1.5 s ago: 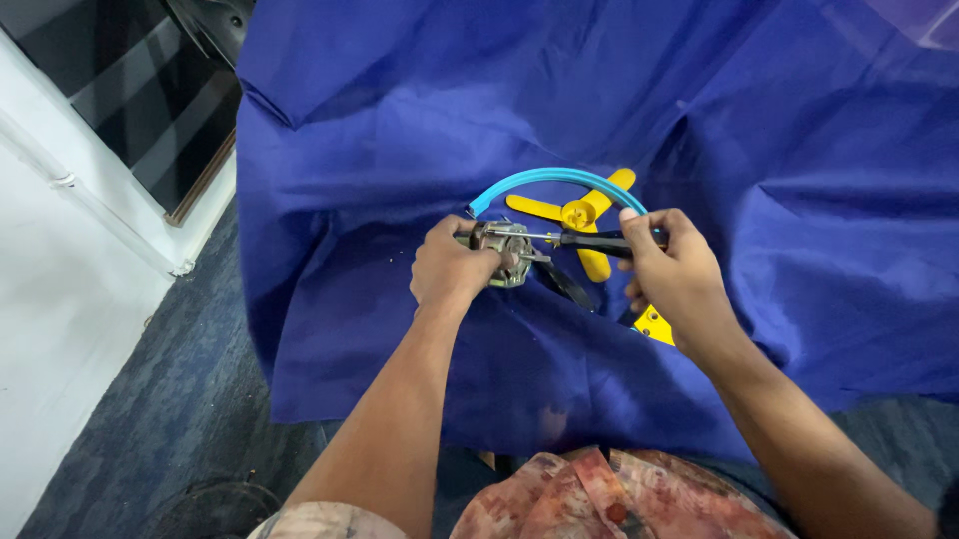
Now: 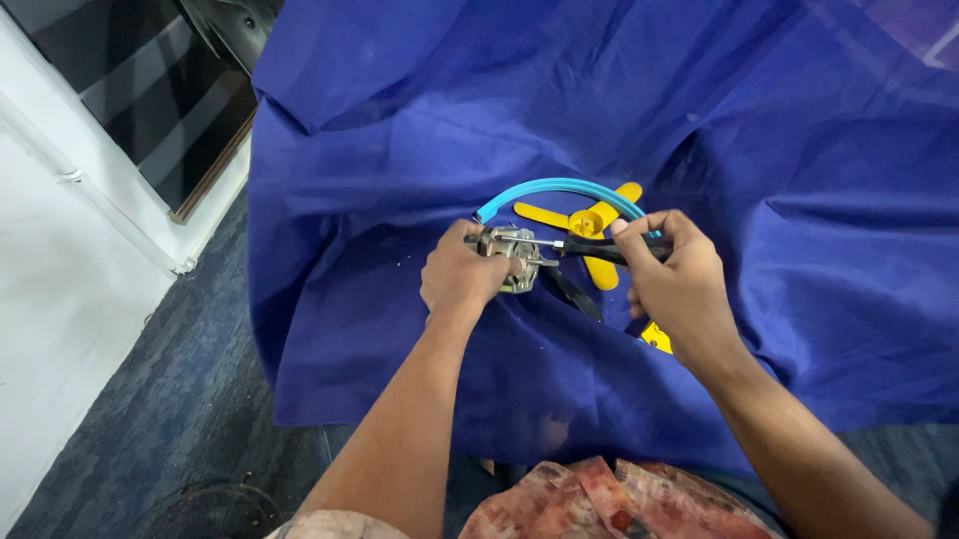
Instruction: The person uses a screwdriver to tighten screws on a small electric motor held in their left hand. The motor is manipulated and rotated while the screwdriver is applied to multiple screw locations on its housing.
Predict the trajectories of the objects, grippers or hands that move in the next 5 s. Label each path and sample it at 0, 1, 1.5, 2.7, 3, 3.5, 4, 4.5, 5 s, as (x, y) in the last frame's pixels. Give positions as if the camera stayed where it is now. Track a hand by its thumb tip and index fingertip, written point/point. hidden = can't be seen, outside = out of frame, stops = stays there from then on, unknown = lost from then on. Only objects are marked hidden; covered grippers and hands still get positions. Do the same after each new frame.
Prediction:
right hand: (617, 231)/(628, 241) (633, 231)/(637, 240) (629, 247)/(650, 223) (640, 236)/(627, 263) (624, 270)/(622, 242) (620, 268)/(624, 233) (622, 262)/(626, 241) (618, 267)/(625, 239) (613, 264)/(623, 248)

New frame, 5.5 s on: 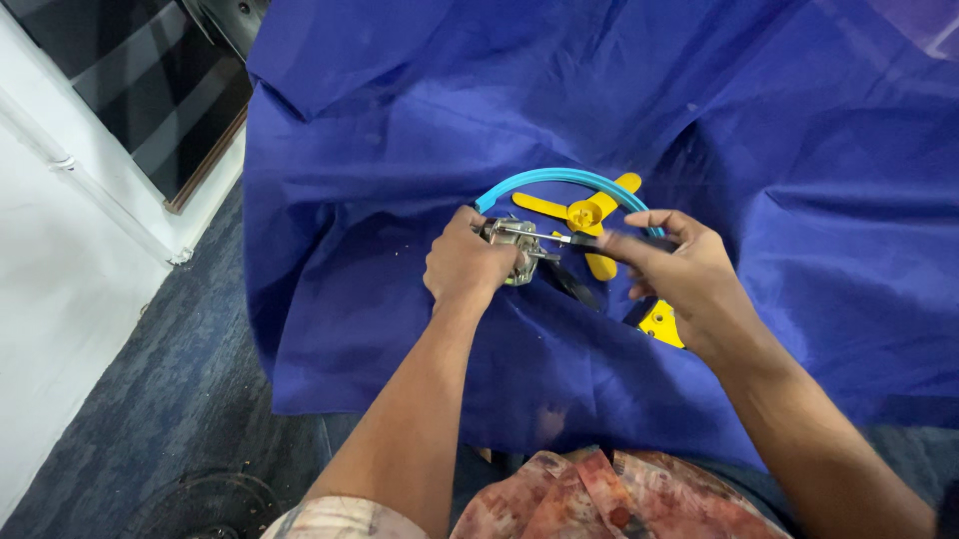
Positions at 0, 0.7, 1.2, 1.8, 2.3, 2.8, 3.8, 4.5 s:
left hand: (519, 265)/(484, 226) (521, 264)/(487, 232) (506, 246)/(486, 231) (505, 250)/(484, 228) (512, 260)/(485, 229) stops
right hand: (611, 244)/(627, 230) (643, 240)/(650, 222) (648, 223)/(648, 226) (641, 212)/(653, 201) (646, 221)/(651, 228) (645, 213)/(647, 226) (615, 225)/(636, 209) (617, 230)/(632, 229)

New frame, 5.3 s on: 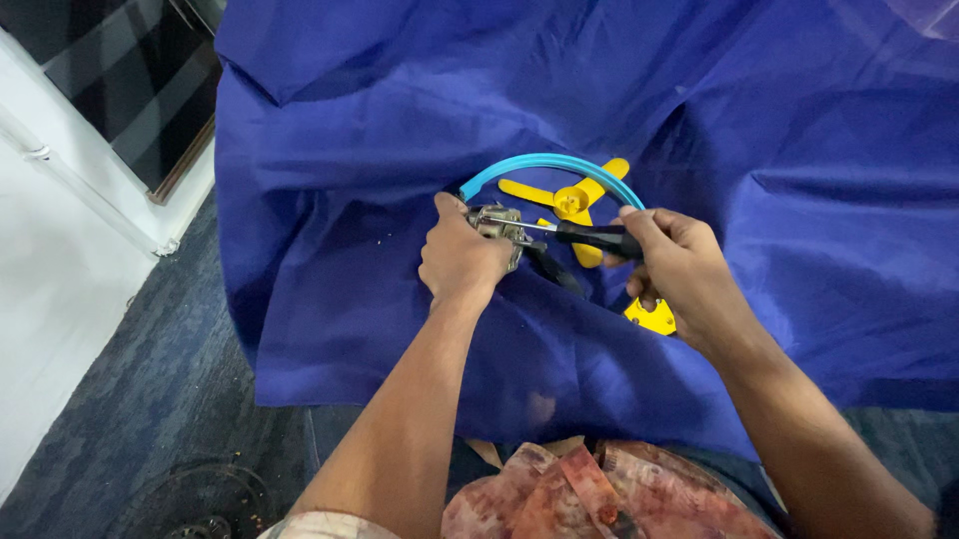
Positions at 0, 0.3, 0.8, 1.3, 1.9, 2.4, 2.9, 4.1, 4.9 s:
right hand: (628, 214)/(614, 231) (611, 256)/(608, 219) (609, 231)/(616, 231) (612, 233)/(618, 232) (608, 229)/(614, 229) (617, 235)/(624, 230) (619, 230)/(614, 239) (611, 234)/(607, 244) (612, 232)/(606, 254)

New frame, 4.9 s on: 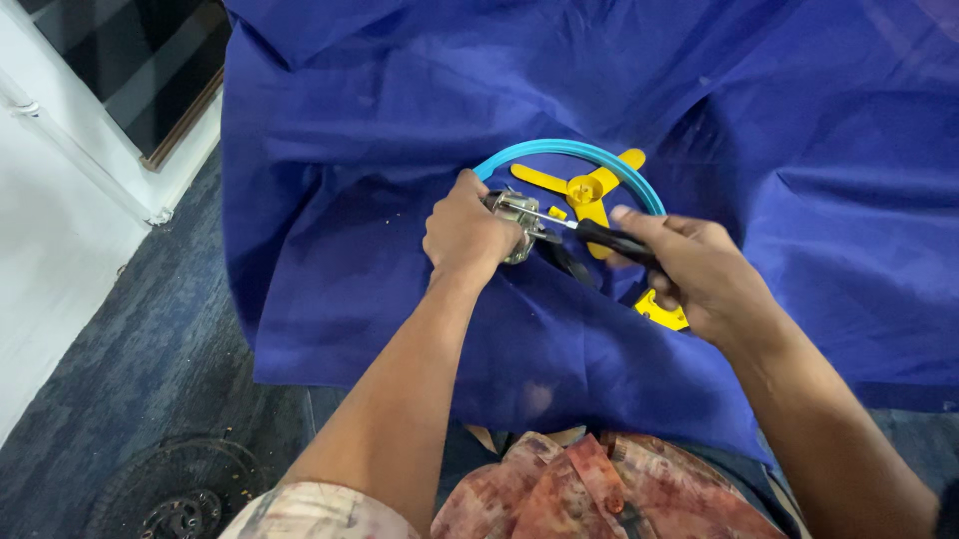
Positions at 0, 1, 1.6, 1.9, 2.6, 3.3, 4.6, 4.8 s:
right hand: (629, 222)/(620, 244) (646, 213)/(628, 236) (648, 215)/(621, 245) (639, 242)/(634, 220) (635, 225)/(620, 260) (634, 231)/(638, 217) (637, 233)/(643, 213) (649, 213)/(632, 243)

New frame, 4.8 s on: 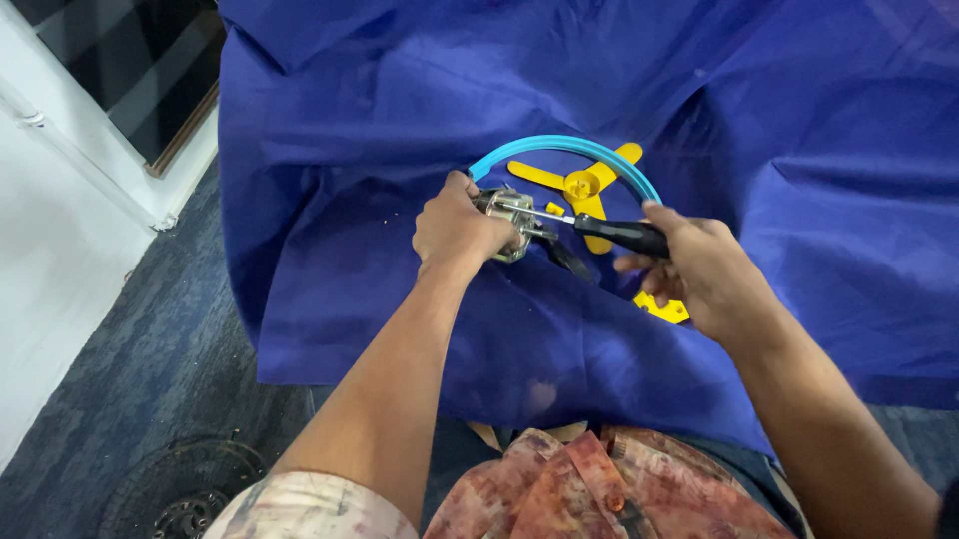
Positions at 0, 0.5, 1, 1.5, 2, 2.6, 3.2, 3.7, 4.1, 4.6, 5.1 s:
right hand: (646, 207)/(629, 238) (640, 217)/(624, 243) (633, 214)/(623, 232) (630, 218)/(627, 229) (637, 207)/(629, 227) (645, 210)/(640, 245) (634, 225)/(633, 227) (640, 225)/(636, 225) (639, 222)/(625, 235) (641, 226)/(626, 236) (624, 230)/(629, 216)

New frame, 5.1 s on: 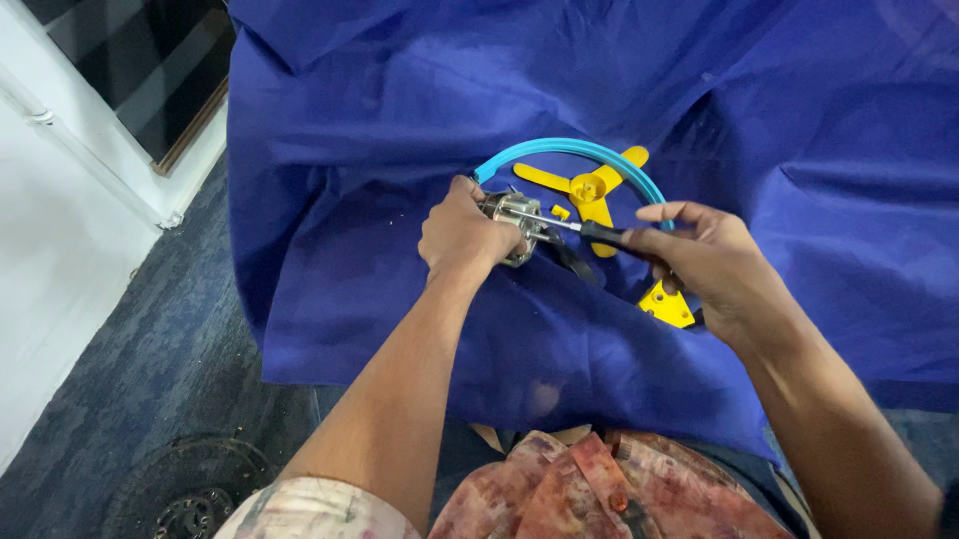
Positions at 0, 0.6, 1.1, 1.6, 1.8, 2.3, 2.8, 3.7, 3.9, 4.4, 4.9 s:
right hand: (631, 234)/(636, 221) (641, 229)/(660, 185) (646, 230)/(652, 203) (661, 215)/(644, 227) (651, 226)/(645, 215) (661, 207)/(645, 220) (648, 220)/(637, 224) (649, 219)/(648, 207) (653, 227)/(634, 245) (650, 211)/(648, 216) (654, 211)/(652, 207)

